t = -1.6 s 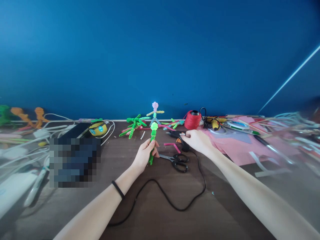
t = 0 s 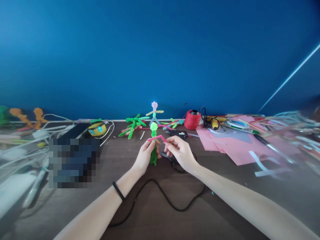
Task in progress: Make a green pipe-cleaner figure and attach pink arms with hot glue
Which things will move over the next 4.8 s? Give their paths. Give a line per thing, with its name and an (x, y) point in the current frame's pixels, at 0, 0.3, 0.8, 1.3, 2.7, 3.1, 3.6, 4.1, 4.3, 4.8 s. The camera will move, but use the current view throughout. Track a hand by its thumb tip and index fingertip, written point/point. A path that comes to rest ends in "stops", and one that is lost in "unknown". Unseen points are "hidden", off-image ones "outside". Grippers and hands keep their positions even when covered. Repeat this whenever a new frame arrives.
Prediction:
green pipe-cleaner figure: (154, 141) (154, 142) (152, 141) (157, 142) (159, 143) (159, 143) (160, 143) (162, 144) stops
short bent pink pipe cleaner: (160, 137) (164, 134) (171, 130) (156, 140) (158, 139) (158, 139) (159, 139) (161, 140) stops
left hand: (156, 141)/(158, 144) (156, 141)/(158, 144) (155, 141)/(158, 144) (160, 143)/(161, 149) (157, 140)/(160, 154) (156, 139)/(157, 155) (157, 139)/(159, 154) (160, 140)/(159, 157) stops
right hand: (166, 143)/(166, 145) (168, 141)/(170, 144) (174, 137)/(175, 139) (164, 146)/(165, 150) (166, 145)/(169, 150) stops

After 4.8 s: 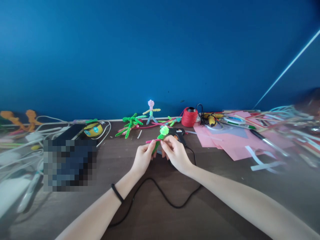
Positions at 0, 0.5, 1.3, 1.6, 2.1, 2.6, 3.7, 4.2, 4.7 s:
green pipe-cleaner figure: (158, 143) (158, 143) (158, 143) (158, 143) (158, 146) (159, 147) (159, 149) stops
left hand: (155, 140)/(154, 158) (155, 141)/(154, 158) (156, 141)/(153, 158) (155, 141)/(156, 157) (156, 141)/(159, 137) (158, 144)/(161, 148) (159, 144)/(160, 152) stops
right hand: (162, 143)/(163, 147) (163, 142)/(163, 146) (161, 141)/(158, 141) (162, 143)/(157, 141) (162, 144)/(157, 142) (162, 145)/(159, 145) stops

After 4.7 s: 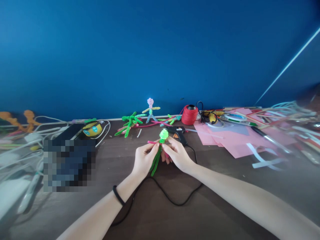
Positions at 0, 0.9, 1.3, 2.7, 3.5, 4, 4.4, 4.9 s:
left hand: (160, 145)/(161, 153) (160, 144)/(161, 140) (160, 145)/(159, 142) (155, 141)/(155, 134) (145, 138)/(152, 132) (144, 136)/(148, 132) (147, 137)/(148, 132) (148, 137)/(149, 139)
right hand: (162, 145)/(158, 145) (163, 144)/(162, 144) (162, 144)/(162, 144) (163, 142)/(164, 143) stops

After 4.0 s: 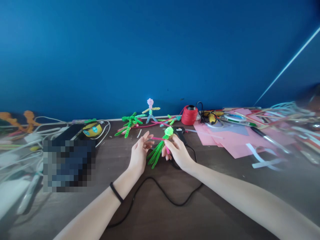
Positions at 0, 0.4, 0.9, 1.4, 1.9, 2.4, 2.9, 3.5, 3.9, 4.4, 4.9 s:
left hand: (144, 137)/(148, 132) (147, 137)/(148, 133) (148, 137)/(149, 139) (151, 139)/(150, 142) (149, 138)/(148, 139) (148, 138)/(148, 140) (149, 139)/(151, 136) (158, 144)/(158, 144) (158, 145)/(158, 147) (160, 148)/(160, 149) (161, 146)/(160, 149)

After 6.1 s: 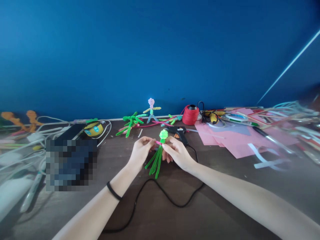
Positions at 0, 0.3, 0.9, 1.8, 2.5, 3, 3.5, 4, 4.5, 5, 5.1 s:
left hand: (157, 140)/(154, 143) (155, 142)/(154, 146) (158, 143)/(158, 147) (159, 141)/(162, 141) (159, 142)/(159, 146) stops

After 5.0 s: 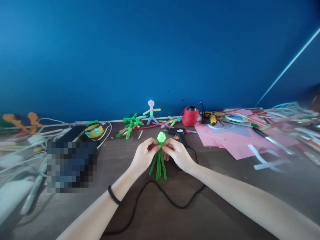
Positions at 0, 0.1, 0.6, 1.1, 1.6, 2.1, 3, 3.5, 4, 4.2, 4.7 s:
green pipe-cleaner figure: (160, 152) (160, 152) (160, 152) (160, 152) (159, 152) (160, 151) (151, 148) (149, 148) (148, 149) (148, 147) (148, 141)
short bent pink pipe cleaner: (161, 146) (160, 146) (160, 145) (159, 146) (159, 146) (159, 145) (155, 142) (154, 142) (152, 141) (152, 141) (151, 137)
long pink pipe cleaner: (161, 125) (161, 125) (161, 125) (161, 125) (161, 125) (161, 125) (161, 125) (158, 123) (173, 96) (163, 127) (170, 152)
left hand: (160, 147)/(159, 149) (159, 146)/(159, 148) (160, 146)/(160, 149) (161, 146)/(160, 149) (160, 146)/(159, 149) (161, 145)/(161, 148) (152, 140)/(151, 141) (150, 140)/(149, 142) (148, 140)/(147, 142) (149, 141)/(148, 140) (146, 136)/(143, 135)
right hand: (162, 148)/(164, 150) (162, 148)/(164, 150) (162, 147)/(164, 150) (162, 147)/(163, 150) (162, 147)/(162, 150) (163, 146)/(163, 147) (168, 128)/(168, 130) (159, 122)/(158, 123) (170, 96)/(165, 94) (161, 125)/(159, 128) (158, 141)/(155, 145)

